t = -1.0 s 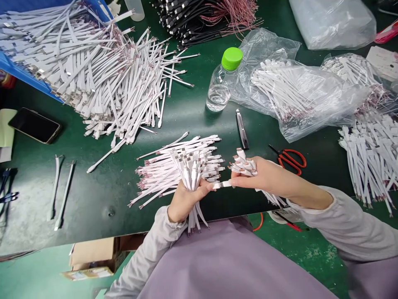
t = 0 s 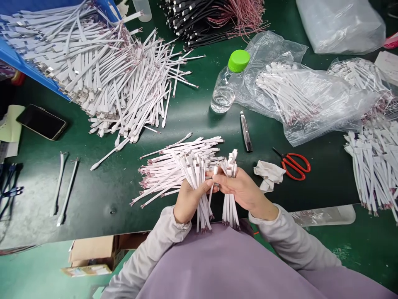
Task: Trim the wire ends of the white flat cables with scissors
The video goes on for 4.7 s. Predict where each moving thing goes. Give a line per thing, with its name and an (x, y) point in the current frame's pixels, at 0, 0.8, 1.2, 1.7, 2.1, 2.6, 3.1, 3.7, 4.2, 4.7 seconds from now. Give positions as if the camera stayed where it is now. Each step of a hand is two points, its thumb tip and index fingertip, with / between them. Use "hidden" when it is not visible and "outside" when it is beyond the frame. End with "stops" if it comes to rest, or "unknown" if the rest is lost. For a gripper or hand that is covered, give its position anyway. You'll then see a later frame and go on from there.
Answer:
left hand: (213, 179)/(213, 175) (211, 180)/(211, 175) (210, 180)/(208, 176) (213, 181)/(212, 176) (214, 184)/(211, 181) (215, 185)/(214, 179) (217, 186)/(214, 191) (210, 183)/(209, 186) (213, 183)/(211, 180) (210, 181)/(210, 184)
right hand: (212, 175)/(216, 179) (212, 175)/(216, 180) (218, 167)/(219, 176) (214, 173)/(218, 176) (213, 176)/(219, 178) (212, 175)/(221, 179) (213, 174)/(213, 175) (215, 172)/(217, 176) (211, 176)/(216, 182) (210, 175)/(207, 172)

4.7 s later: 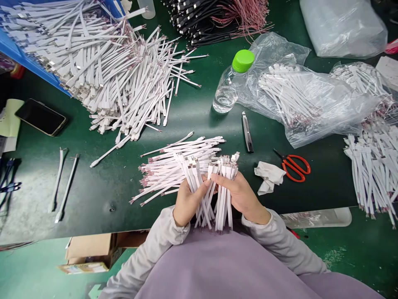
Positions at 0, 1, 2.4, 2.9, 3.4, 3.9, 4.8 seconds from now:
left hand: (211, 180)/(211, 183) (213, 182)/(212, 181) (217, 185)/(213, 180) (211, 182)/(209, 184) (218, 185)/(217, 187) (212, 179)/(212, 183) (218, 185)/(214, 188)
right hand: (212, 175)/(209, 172) (217, 170)/(214, 168) (213, 176)/(210, 172) (214, 174)/(212, 170) (214, 175)/(221, 181) (216, 175)/(215, 175) (218, 174)/(220, 175)

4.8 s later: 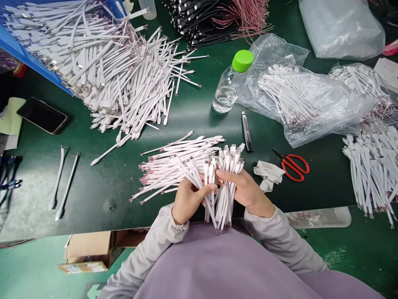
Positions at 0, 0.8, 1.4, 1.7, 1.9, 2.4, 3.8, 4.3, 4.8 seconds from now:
bundle of white flat cables: (218, 183) (219, 183) (222, 183) (224, 183) (223, 183) (224, 183) (382, 174) hidden hidden
clear plastic bag of white cables: (308, 101) (308, 101) (308, 101) (308, 101) (308, 101) (308, 101) (322, 94) (335, 87) (340, 93)
left hand: (218, 183)/(214, 187) (217, 184)/(213, 187) (213, 179)/(210, 181) (216, 181)/(211, 184) (218, 185)/(214, 184) (219, 188)/(214, 192) (327, 147)/(327, 128) (356, 139)/(386, 92) outside
right hand: (217, 172)/(219, 174) (216, 177)/(214, 176) (216, 173)/(215, 167) (218, 171)/(213, 165) (216, 175)/(212, 173) (214, 177)/(213, 171) (352, 151)/(367, 132) unknown

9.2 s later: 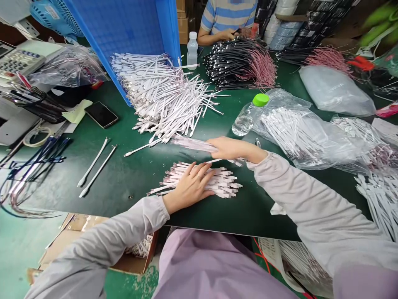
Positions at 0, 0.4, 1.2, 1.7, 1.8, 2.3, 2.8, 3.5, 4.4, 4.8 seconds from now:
bundle of white flat cables: (202, 146) (256, 101) (271, 178) (225, 227) (226, 232) (225, 226) (224, 225) stops
left hand: (214, 193)/(216, 171) (213, 174)/(212, 156) (223, 188)/(238, 201) (241, 220)/(237, 217) (242, 226)/(236, 224) (236, 222)/(229, 219) (235, 221)/(229, 222) (232, 218)/(227, 217) stops
right hand: (214, 153)/(213, 153) (244, 125)/(245, 126) (254, 178)/(245, 177) (246, 213)/(248, 211) (240, 210)/(243, 209) (234, 210)/(241, 210) (234, 207)/(234, 206) (234, 201)/(234, 204) (233, 199)/(224, 197) (233, 201)/(225, 202)

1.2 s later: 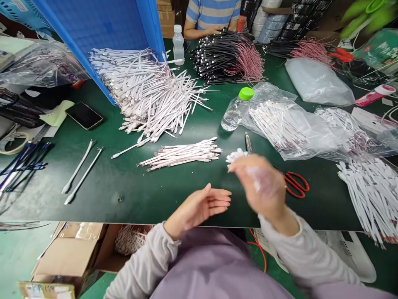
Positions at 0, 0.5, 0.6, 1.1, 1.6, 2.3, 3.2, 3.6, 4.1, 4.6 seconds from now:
bundle of white flat cables: (252, 172) (216, 224) (218, 228) (217, 222) stops
left hand: (211, 184)/(227, 196) (230, 214)/(227, 212) (231, 220)/(226, 219) (226, 217)/(219, 214) (224, 216)/(220, 217) (222, 213)/(218, 212) (219, 213)/(215, 211) (221, 215)/(216, 212) (215, 209)/(215, 205) (217, 211)/(215, 209)
right hand: (238, 172)/(230, 172) (233, 208)/(237, 205) (229, 205)/(232, 203) (222, 206)/(230, 205) (222, 202)/(223, 201) (222, 196)/(224, 200) (222, 195)/(213, 193) (221, 197)/(214, 198) (220, 194)/(221, 196) (219, 196)/(219, 198)

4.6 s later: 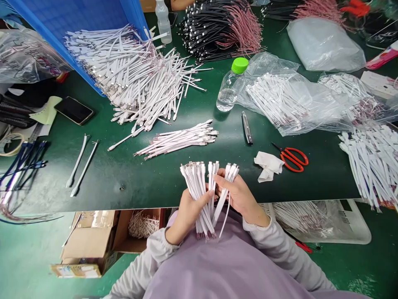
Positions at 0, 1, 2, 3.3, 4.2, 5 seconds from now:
left hand: (213, 190)/(212, 190) (209, 188)/(209, 182) (208, 190)/(207, 191) (207, 187)/(207, 187) (209, 189)/(208, 193) (206, 187)/(208, 189)

